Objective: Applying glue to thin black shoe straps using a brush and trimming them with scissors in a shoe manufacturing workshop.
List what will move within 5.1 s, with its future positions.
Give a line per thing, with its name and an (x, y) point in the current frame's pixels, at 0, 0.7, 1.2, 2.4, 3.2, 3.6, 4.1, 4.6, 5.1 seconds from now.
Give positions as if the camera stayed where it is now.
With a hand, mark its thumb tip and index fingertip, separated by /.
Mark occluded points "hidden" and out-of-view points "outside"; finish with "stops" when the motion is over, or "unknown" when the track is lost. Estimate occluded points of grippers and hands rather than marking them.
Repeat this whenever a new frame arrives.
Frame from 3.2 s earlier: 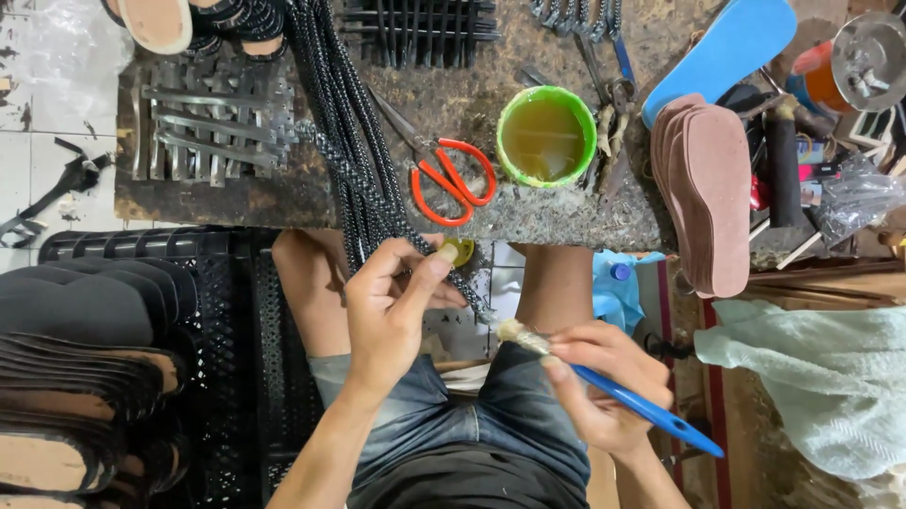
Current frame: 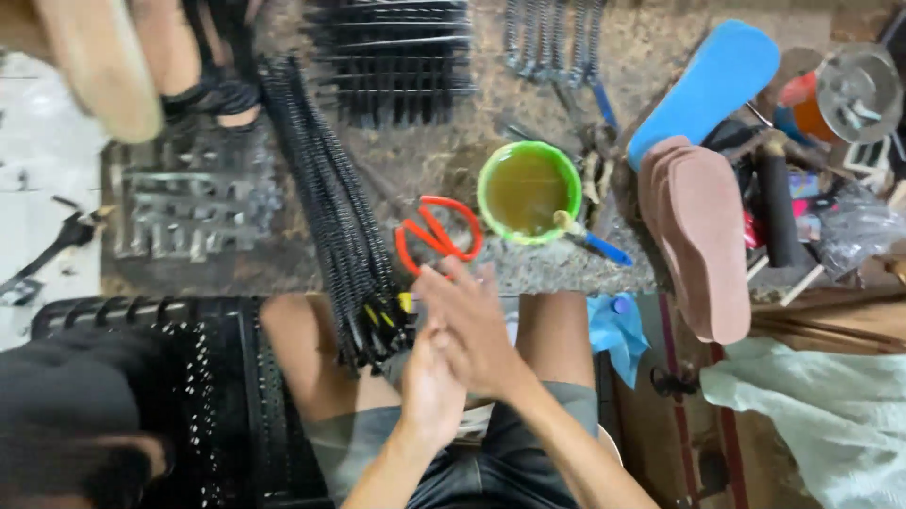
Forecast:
black braided strap: hidden (326, 252) (361, 299) (516, 491) (490, 487) (491, 490) (463, 490) (438, 470) (434, 469)
left hand: (446, 328)/(454, 285) (314, 303)/(323, 290) (367, 278)/(386, 276) outside/(494, 493) (478, 493)/(479, 466) (483, 498)/(488, 467) (422, 471)/(430, 463) (359, 433)/(361, 441) (352, 427)/(355, 429)
right hand: (438, 332)/(410, 293) (334, 296)/(351, 294) (414, 403)/(413, 397) (516, 491)/(516, 479) outside outside outside outside outside

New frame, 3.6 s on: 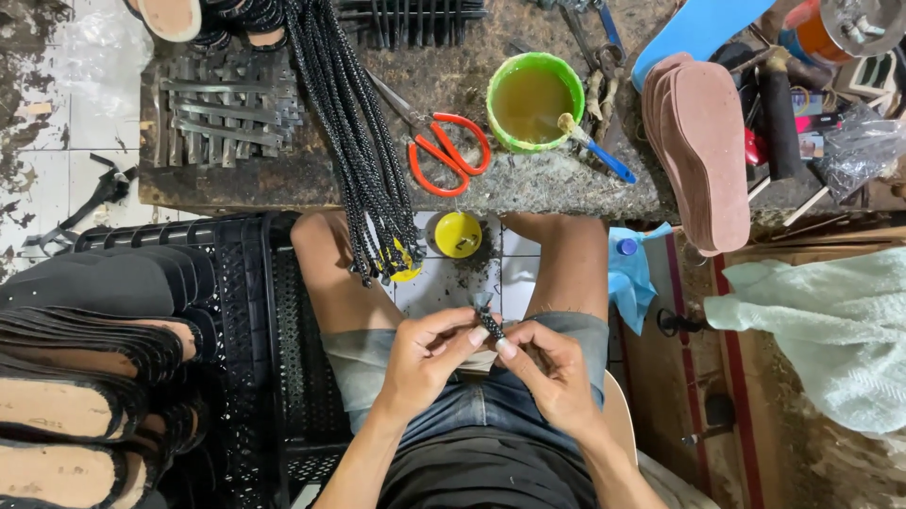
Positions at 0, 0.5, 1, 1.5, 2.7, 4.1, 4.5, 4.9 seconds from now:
orange-handled scissors: (426, 131) (426, 131) (426, 131) (426, 131) (426, 131) (424, 136) (469, 241) (517, 360)
black braided strap: (490, 327) (464, 321) (441, 303) (438, 300) (427, 297) (400, 282) (402, 279) (445, 298)
left hand: (482, 336)/(488, 315) (427, 299)/(434, 292) (371, 270)/(373, 275) (365, 262)/(368, 262) (343, 246)/(352, 238) (402, 272)/(404, 256) (406, 260)/(405, 245) (453, 289)/(447, 263)
right hand: (502, 347)/(501, 360) (498, 368)/(507, 378) (511, 372)/(519, 358) (515, 370)/(532, 357) (504, 353)/(522, 356) (442, 183)/(426, 146) (454, 249)/(486, 241) (533, 367)/(504, 395)

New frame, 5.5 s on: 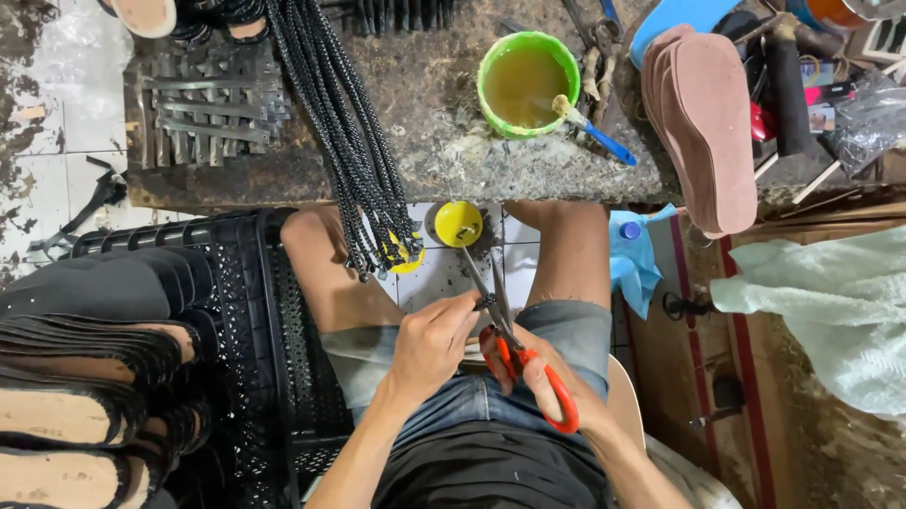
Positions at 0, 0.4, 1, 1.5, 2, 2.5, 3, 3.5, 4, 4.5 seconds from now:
blue-handled glue brush: (596, 131) (596, 131) (596, 131) (596, 131) (596, 131) (621, 131) (610, 119) (601, 228) (602, 232) (574, 237)
orange-handled scissors: (510, 342) (501, 331) (467, 297) (425, 132) (412, 109) stops
black braided strap: (473, 308) (462, 293) (413, 262) (357, 108) (376, 145) (480, 239) (454, 249) (446, 301) (436, 302) (439, 218)
left hand: (477, 315)/(478, 298) (465, 302)/(465, 284) (432, 272)/(429, 247) (379, 108)/(365, 101) (408, 125)/(401, 127) (488, 212)/(482, 196) (473, 215)/(466, 195) (479, 259)/(484, 223) (470, 263)/(480, 227) (430, 175)/(427, 160)
right hand: (531, 356)/(493, 371) (507, 333)/(498, 364) (458, 288)/(473, 325) (416, 153)/(433, 130) (597, 110)/(571, 122) (558, 107)/(573, 96) (561, 89)/(568, 83) (532, 209)/(542, 197) (532, 212)/(537, 203) (505, 238)/(548, 171)

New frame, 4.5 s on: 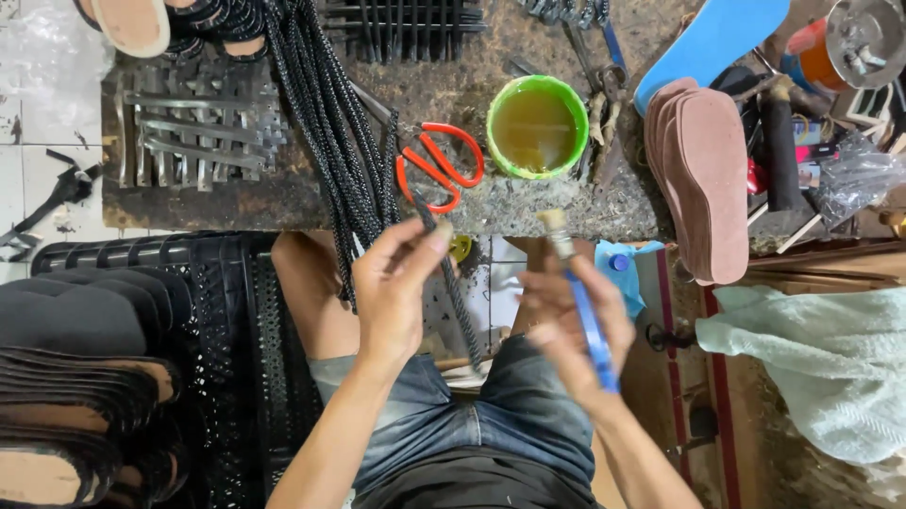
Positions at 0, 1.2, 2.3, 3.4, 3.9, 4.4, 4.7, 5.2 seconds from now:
blue-handled glue brush: (582, 301) (602, 363) (590, 183) stops
black braided strap: (450, 283) (386, 223) (438, 196) outside hidden hidden hidden hidden
black braided strap: (391, 167) (391, 167) (391, 167) (391, 167) (391, 167) (390, 160) (389, 156) (408, 205)
left hand: (444, 240)/(440, 220) (449, 259)/(443, 273) (462, 226)/(456, 211) (564, 229)/(557, 190) (627, 199)/(623, 173) (502, 172)/(499, 170) (415, 154)/(387, 148) (439, 196)/(428, 183)
right hand: (523, 317)/(568, 249) (538, 337)/(544, 324) (601, 179)/(571, 203) outside unknown

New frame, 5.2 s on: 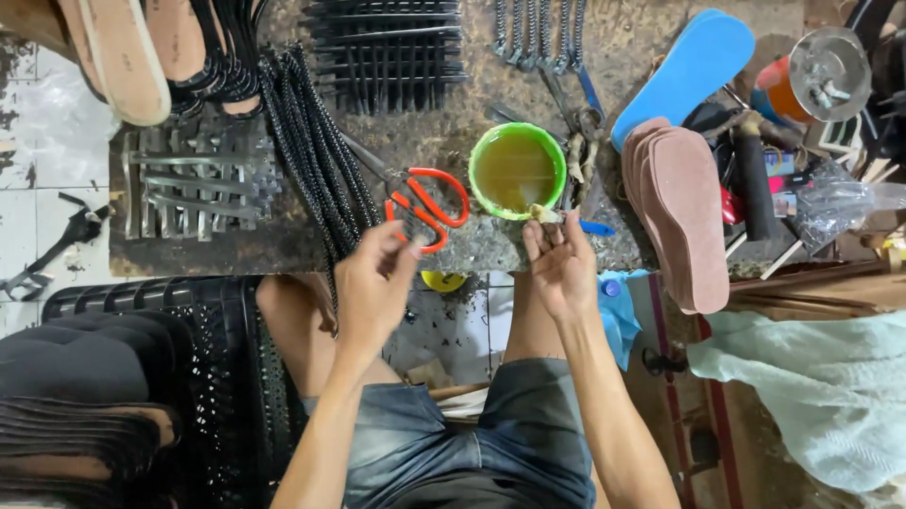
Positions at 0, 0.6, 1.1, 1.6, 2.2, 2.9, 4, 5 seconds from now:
blue-handled glue brush: (573, 222) (605, 362) (600, 359) (609, 343) (621, 387) (586, 398) (617, 325) (578, 221)
black braided strap: (392, 247) (459, 409) (443, 427) (457, 345) (405, 247) (398, 255) (394, 253) (536, 169)
left hand: (416, 245)/(406, 232) (483, 360)/(489, 324) (474, 367)/(485, 332) (450, 305)/(446, 279) (451, 300)/(455, 294) (446, 307)/(448, 310) (430, 288)/(431, 282) (531, 258)/(521, 241)
right hand: (575, 210)/(561, 227) (542, 345)/(549, 330) (546, 346)/(550, 331) (564, 346)/(578, 305) (558, 375)/(566, 351) (524, 376)/(530, 361) (563, 305)/(564, 308) (528, 189)/(538, 173)

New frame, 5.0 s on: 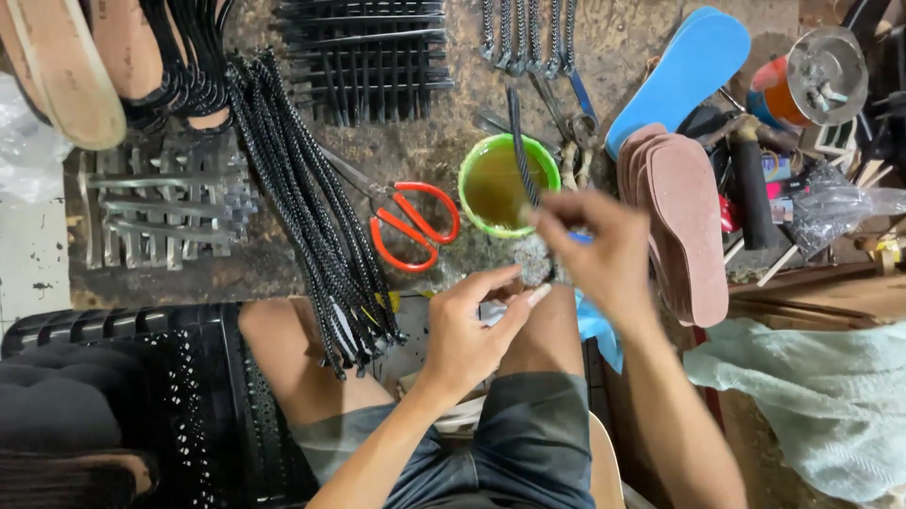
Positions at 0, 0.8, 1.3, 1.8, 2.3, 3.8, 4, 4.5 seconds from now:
black braided strap: (529, 184) (555, 91) (569, 37) stops
black braided strap: hidden hidden hidden (339, 240) (340, 261) (483, 460) (466, 438) (460, 455)
left hand: (530, 292)/(519, 273) (478, 272)/(483, 265) (361, 225)/(333, 221) (328, 234)/(303, 231) (302, 254)/(288, 261) (456, 461)/(447, 434) (470, 454)/(454, 423) (443, 435)/(449, 416)

